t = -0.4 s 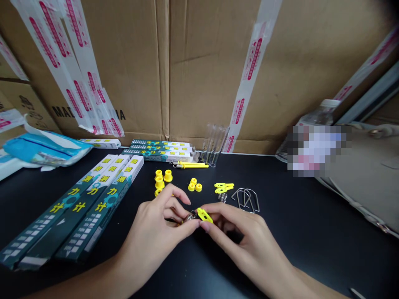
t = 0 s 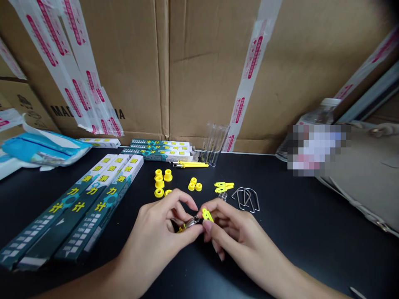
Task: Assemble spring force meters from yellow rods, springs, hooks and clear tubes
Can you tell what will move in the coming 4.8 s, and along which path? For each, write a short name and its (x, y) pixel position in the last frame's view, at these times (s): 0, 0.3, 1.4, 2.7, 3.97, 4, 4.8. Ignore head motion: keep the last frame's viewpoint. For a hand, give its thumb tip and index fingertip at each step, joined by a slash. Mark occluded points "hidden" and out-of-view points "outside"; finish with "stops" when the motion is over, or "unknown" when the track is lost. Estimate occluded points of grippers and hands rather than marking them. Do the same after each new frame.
yellow rod with spring and hook: (185, 226) (184, 234) hidden (175, 225) (175, 222) (175, 222) (175, 231)
flat yellow plastic clip: (208, 216) (209, 219) (217, 213) (209, 226) (207, 233) (207, 233) (218, 228)
left hand: (198, 221)/(195, 213) (201, 228)/(200, 221) (193, 207)/(183, 232) (188, 218)/(186, 237) (186, 214)/(186, 232) (186, 214)/(186, 232) (183, 224)/(181, 241)
right hand: (203, 218)/(199, 223) (201, 219)/(203, 236) (215, 220)/(202, 213) (210, 235)/(200, 230) (208, 243)/(196, 224) (208, 244)/(196, 223) (207, 234)/(198, 221)

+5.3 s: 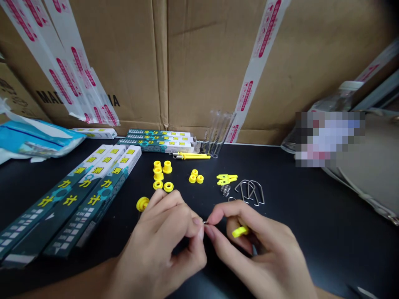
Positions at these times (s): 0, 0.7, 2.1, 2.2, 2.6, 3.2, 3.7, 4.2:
yellow rod with spring and hook: (143, 204) (181, 238) (178, 242) (178, 242) (176, 240) (181, 245) (178, 243) (176, 240)
flat yellow plastic clip: (240, 232) (253, 261) (246, 268) (244, 268) (239, 257) (219, 225) (216, 230) (215, 231)
left hand: (189, 222)/(190, 248) (193, 230)/(187, 250) (198, 233)/(185, 248) (197, 231)/(183, 248) (190, 224)/(182, 246) (183, 225)/(189, 249) (183, 223)/(190, 246) (185, 226)/(185, 245)
right hand: (207, 226)/(208, 229) (216, 234)/(212, 239) (213, 234)/(210, 241) (213, 233)/(210, 241) (213, 238)/(206, 235) (217, 226)/(210, 227) (216, 235)/(207, 231) (217, 236)/(206, 239)

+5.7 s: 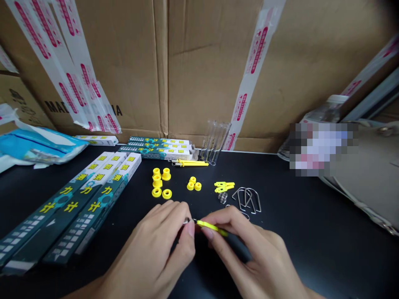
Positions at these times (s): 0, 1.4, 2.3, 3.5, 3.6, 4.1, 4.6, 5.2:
yellow rod with spring and hook: (186, 221) (194, 225) (134, 238) (191, 228) (191, 228) (194, 230) stops
flat yellow plastic clip: (211, 227) (209, 236) (209, 228) (223, 228) (222, 230) (223, 232) (224, 243) (226, 226)
left hand: (187, 218)/(189, 244) (192, 221)/(197, 254) (190, 223)/(198, 251) (188, 228)/(192, 247) (188, 226)/(192, 248) (191, 229)/(193, 256) (193, 233)/(196, 261) (192, 230)/(191, 256)
right hand: (210, 231)/(202, 233) (204, 242)/(203, 248) (203, 236)/(201, 244) (206, 236)/(202, 228) (204, 232)/(200, 232) (206, 230)/(202, 234) (209, 236)/(204, 238) (202, 225)/(202, 238)

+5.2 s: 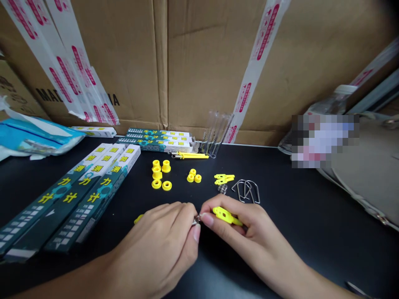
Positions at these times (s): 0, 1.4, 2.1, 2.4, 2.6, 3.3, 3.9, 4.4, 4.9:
yellow rod with spring and hook: (195, 221) (190, 208) (194, 215) (196, 216) (190, 210) (198, 214) (197, 213) (200, 226) (194, 212)
flat yellow plastic clip: (226, 216) (240, 212) (225, 219) (227, 208) (227, 208) (223, 206) (224, 208) (228, 214) (222, 209)
left hand: (192, 221)/(190, 245) (192, 207)/(183, 228) (189, 215)/(190, 241) (202, 223)/(191, 233) (202, 217)/(189, 231) (212, 218)/(197, 236) (209, 212)/(192, 233) (204, 219)/(199, 254) (203, 212)/(196, 229)
right hand: (202, 215)/(201, 228) (215, 209)/(213, 209) (203, 217)/(199, 222) (201, 205)/(199, 216) (200, 205)/(199, 216) (204, 200)/(205, 224) (206, 203)/(214, 232) (201, 209)/(204, 228) (200, 208)/(212, 233)

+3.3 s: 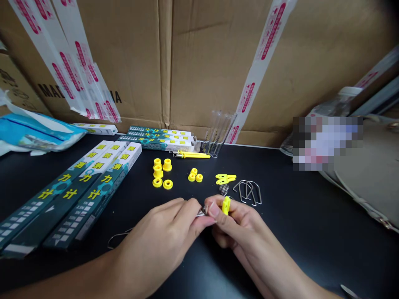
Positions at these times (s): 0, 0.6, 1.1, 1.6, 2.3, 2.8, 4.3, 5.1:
yellow rod with spring and hook: (200, 213) (199, 212) (202, 225) (196, 211) (177, 215) (178, 214) (184, 211) (191, 227)
flat yellow plastic clip: (226, 205) (227, 207) (232, 214) (225, 209) (227, 191) (208, 206) (207, 209) (209, 228)
left hand: (215, 218)/(198, 235) (211, 211)/(193, 232) (206, 219)/(201, 253) (205, 211)/(197, 228) (202, 217)/(192, 214) (211, 213)/(196, 212) (189, 208)/(188, 235) (185, 216)/(186, 238)
right hand: (207, 199)/(207, 223) (208, 202)/(216, 232) (204, 208)/(206, 227) (203, 206)/(214, 232) (221, 192)/(205, 190) (206, 214)/(194, 203) (207, 219)/(193, 214) (210, 235)/(209, 244)

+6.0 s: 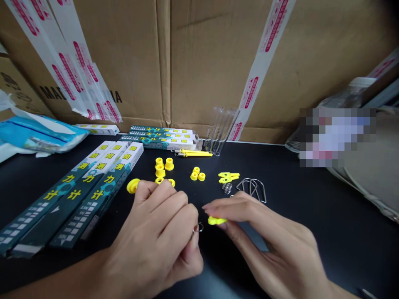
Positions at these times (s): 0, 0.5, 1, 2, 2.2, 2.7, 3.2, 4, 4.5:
yellow rod with spring and hook: (133, 186) (152, 199) (157, 202) (161, 202) (163, 202) (166, 204) (164, 202) (166, 203) (169, 205)
flat yellow plastic clip: (216, 221) (221, 219) (221, 220) (219, 223) (219, 225) (224, 224) (221, 232) stops
left hand: (184, 216)/(186, 240) (184, 225)/(186, 244) (186, 228)/(189, 245) (185, 232)/(191, 248) (187, 233)/(191, 251) (186, 237)/(191, 253) (188, 234)/(189, 251) (187, 239)/(192, 253) (192, 240)/(192, 255)
right hand: (225, 220)/(210, 223) (235, 218)/(209, 228) (237, 214)/(211, 227) (239, 216)/(211, 231) (241, 214)/(210, 231) (238, 228)/(213, 228) (245, 246)/(207, 235) (232, 244)/(209, 246) (234, 244)/(212, 242)

